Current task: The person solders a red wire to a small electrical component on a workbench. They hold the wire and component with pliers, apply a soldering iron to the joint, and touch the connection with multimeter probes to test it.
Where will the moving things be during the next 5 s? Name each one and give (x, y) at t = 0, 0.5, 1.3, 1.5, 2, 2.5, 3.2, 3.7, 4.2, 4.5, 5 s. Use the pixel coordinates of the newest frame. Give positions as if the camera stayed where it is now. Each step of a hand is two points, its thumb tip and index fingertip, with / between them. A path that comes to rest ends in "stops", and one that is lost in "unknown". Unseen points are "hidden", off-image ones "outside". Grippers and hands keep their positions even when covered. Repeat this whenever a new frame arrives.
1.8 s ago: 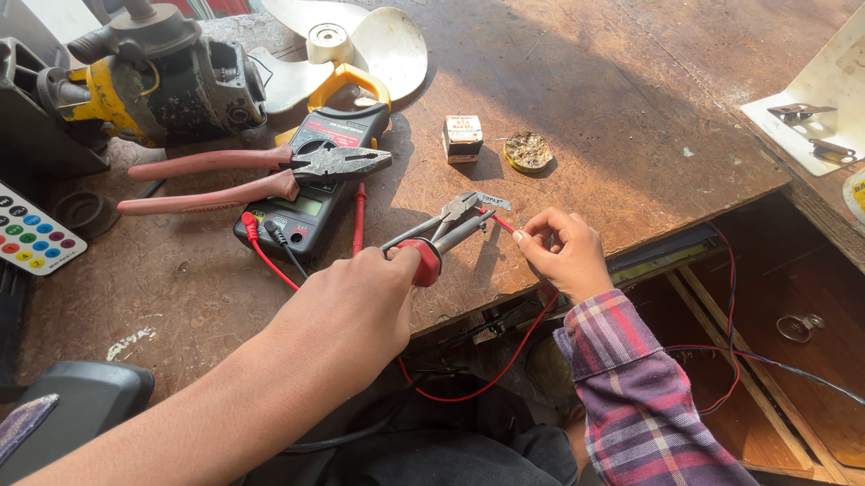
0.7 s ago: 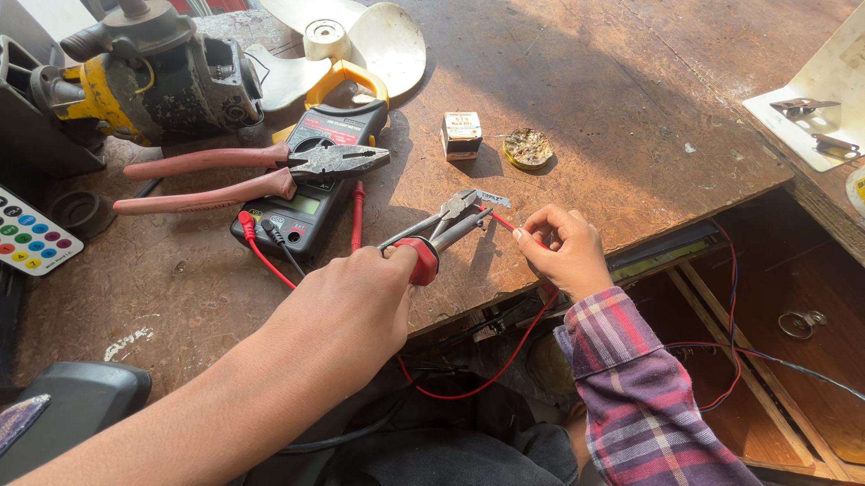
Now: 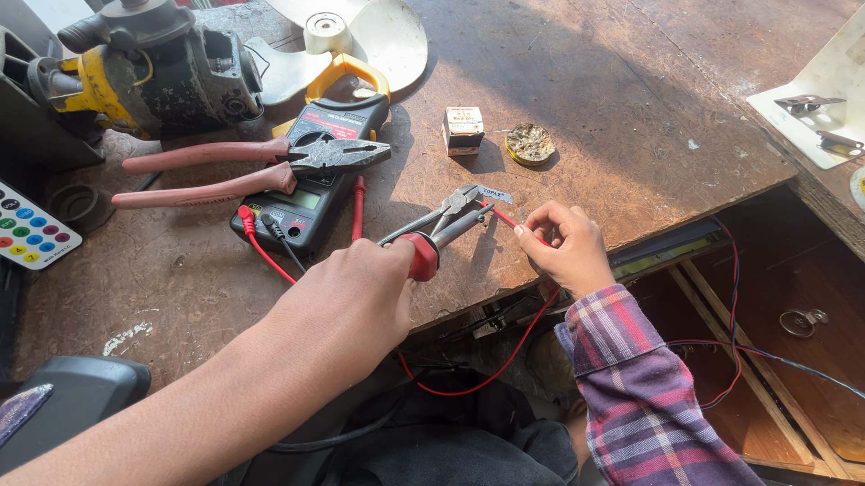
red-handled soldering iron: (420, 255) (404, 270) (368, 354) (358, 359) (269, 294) (216, 277) (249, 263) (258, 261) (267, 270) (233, 247) (223, 259)
red wire (multimeter lead): (495, 377) (483, 390) (464, 447) (456, 453) (394, 421) (359, 397) (382, 385) (388, 387) (391, 389) (387, 392) (385, 441)
left hand: (398, 286)/(387, 281) (383, 306)/(367, 302) (340, 390)/(325, 383) (330, 396)/(318, 386) (249, 330)/(239, 320) (172, 324)/(177, 304) (205, 314)/(213, 296) (209, 317)/(217, 304) (219, 325)/(218, 320) (165, 310)/(172, 303) (145, 326)/(155, 324)
right hand: (518, 233)/(530, 232) (509, 248)/(521, 247) (485, 298)/(501, 298) (479, 300)/(496, 301) (428, 259)/(434, 260) (391, 262)/(405, 261) (413, 247)/(427, 246) (418, 249)/(432, 248) (416, 259)/(430, 259) (417, 242)/(433, 243) (421, 243)/(430, 255)

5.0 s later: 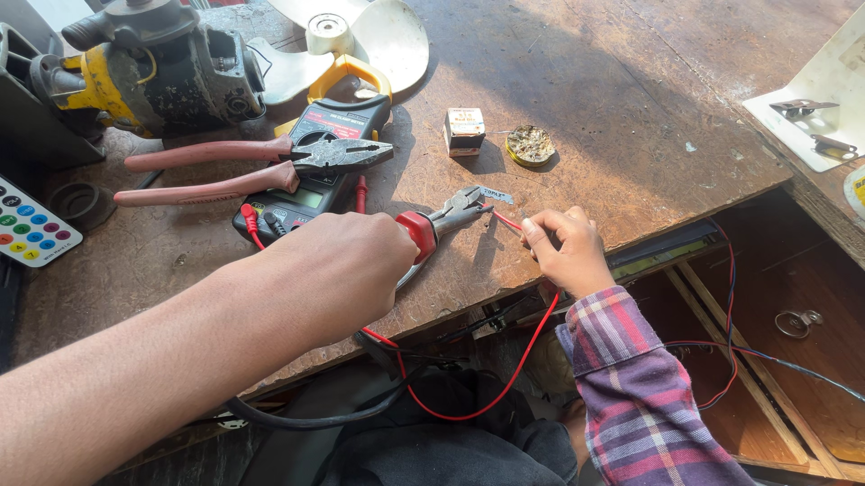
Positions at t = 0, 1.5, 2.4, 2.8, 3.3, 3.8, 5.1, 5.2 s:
red-handled soldering iron: (419, 234) (442, 218) (442, 208) (430, 216) (439, 165) (450, 161) (551, 120) (563, 114)
red wire (multimeter lead): (499, 397) (508, 355) (506, 361) (504, 354) (505, 343) (524, 342) (623, 360) (632, 357)
left hand: (365, 286)/(365, 286) (386, 265)/(391, 260) (391, 252)/(403, 239) (371, 264)/(372, 252) (394, 213)/(394, 187) (427, 189)/(417, 166) (487, 173)/(503, 136) (496, 167)/(511, 132)
right hand: (524, 227)/(528, 238) (530, 232)/(542, 232) (531, 222)/(538, 221) (525, 229)/(536, 228) (522, 224)/(535, 221) (547, 204)/(559, 203) (651, 141)/(658, 140) (660, 136)/(664, 136)

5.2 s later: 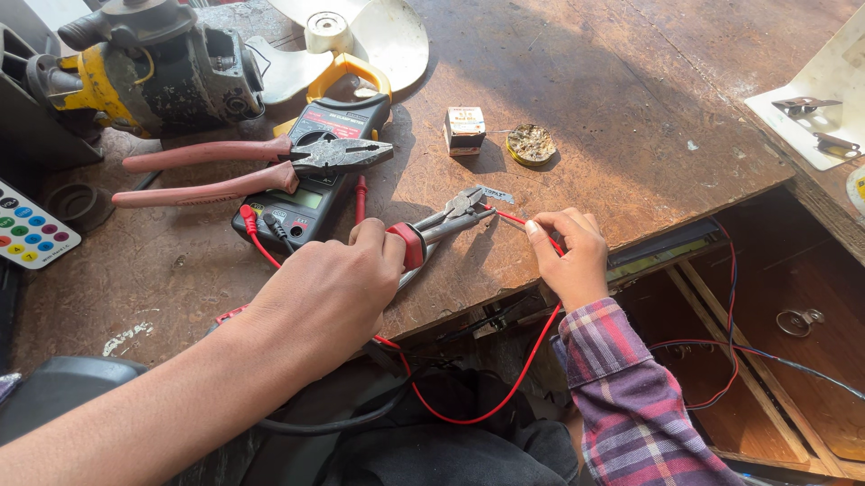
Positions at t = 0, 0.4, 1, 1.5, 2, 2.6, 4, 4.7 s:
red-handled soldering iron: (409, 244) (428, 234) (445, 218) (497, 190) (502, 194) (447, 228) stops
red wire (multimeter lead): (500, 406) (520, 400) (536, 399) (578, 406) (576, 410) (526, 420) (517, 384) (512, 385)
left hand: (358, 286)/(370, 259) (375, 280)/(385, 251) (384, 265)/(395, 235) (431, 245)/(454, 201) (435, 253)/(458, 209) (385, 273)/(414, 237) (400, 266)/(403, 254) (421, 248)/(422, 262)
right hand: (532, 226)/(536, 225) (548, 219)/(552, 220) (562, 211)/(568, 210) (600, 198)/(605, 195) (599, 202)/(603, 200) (548, 226)/(551, 228) (537, 246)/(549, 248) (533, 251)/(544, 252)

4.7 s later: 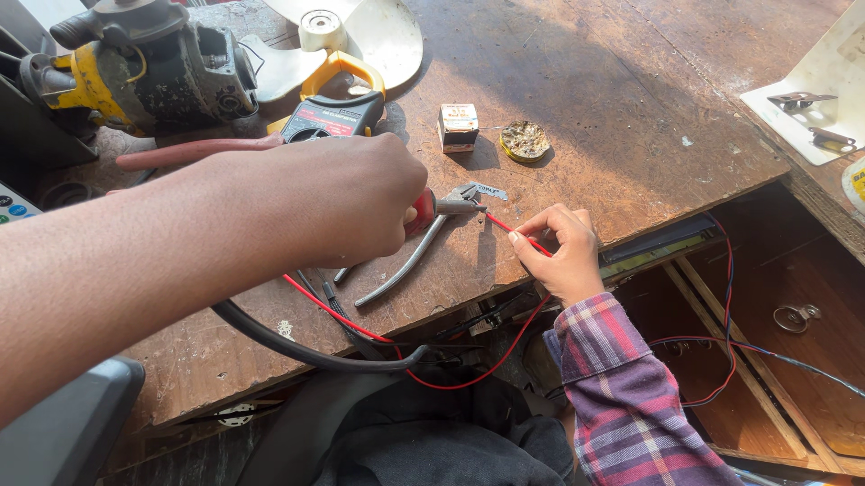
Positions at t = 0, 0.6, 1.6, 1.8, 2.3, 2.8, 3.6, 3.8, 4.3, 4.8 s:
red-handled soldering iron: (423, 209) (419, 210) (410, 198) (400, 200) (385, 206) (395, 213) (396, 183) (397, 177) (391, 172) (394, 238)
red wire (multimeter lead): (492, 370) (493, 377) (486, 366) (486, 365) (485, 360) (485, 352) (475, 334) (479, 324) (481, 328) (483, 346)
left hand: (392, 228)/(394, 242) (384, 227)/(385, 241) (384, 214)/(355, 220) (374, 215)/(342, 216) (374, 236)/(354, 226) (387, 253)/(377, 231) (391, 222)/(385, 204) (396, 222)/(392, 195) (387, 233)/(387, 195) (355, 291)/(368, 238)
right hand: (513, 239)/(524, 239) (513, 239)/(525, 239) (513, 249)/(524, 248) (512, 246)/(523, 246) (510, 241)/(520, 242) (512, 239)/(521, 240) (513, 209)/(519, 212) (509, 209)/(516, 211) (512, 215)/(519, 216) (528, 210)/(538, 214)

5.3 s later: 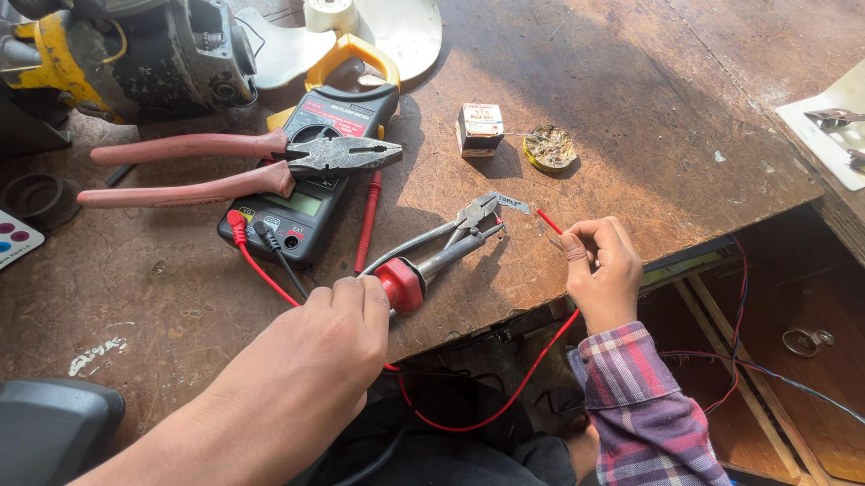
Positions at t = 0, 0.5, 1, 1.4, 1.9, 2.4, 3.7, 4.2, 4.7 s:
red-handled soldering iron: (399, 285) (403, 283) (404, 281) (405, 281) (407, 287) (404, 294) (356, 243) (365, 238) (365, 251)
left hand: (335, 364)/(356, 323) (349, 367)/(365, 317) (342, 359)/(361, 317) (338, 357)/(363, 314) (343, 367)/(365, 324) (336, 369)/(360, 333) (325, 308)/(323, 283) (336, 314)/(332, 278) (339, 312)/(336, 286)
right hand: (562, 234)/(574, 238) (563, 236)/(572, 241) (561, 237)/(572, 242) (560, 237)/(571, 242) (558, 240)/(568, 245) (558, 241)/(568, 246) (553, 245)/(564, 248) stops

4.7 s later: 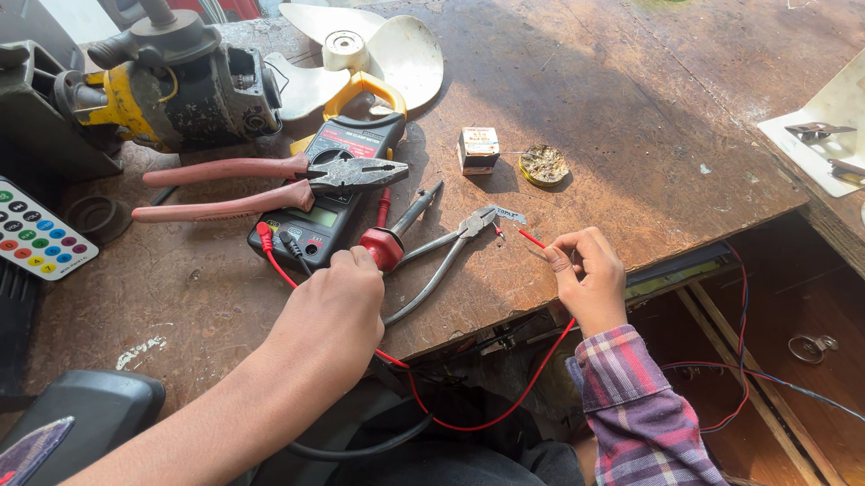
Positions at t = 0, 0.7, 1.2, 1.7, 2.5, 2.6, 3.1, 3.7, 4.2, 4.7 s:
red-handled soldering iron: (381, 248) (381, 252) (386, 256) (437, 219) (448, 192) (449, 184) (438, 196) (412, 213) (430, 215) (428, 219)
left hand: (359, 301)/(357, 278) (360, 299)/(355, 286) (363, 307)/(361, 287) (397, 288)/(405, 250) (423, 246)/(419, 220) (419, 243)/(416, 217) (406, 248)/(408, 218) (410, 247)/(391, 245) (432, 245)/(410, 242) (447, 264)/(414, 249)

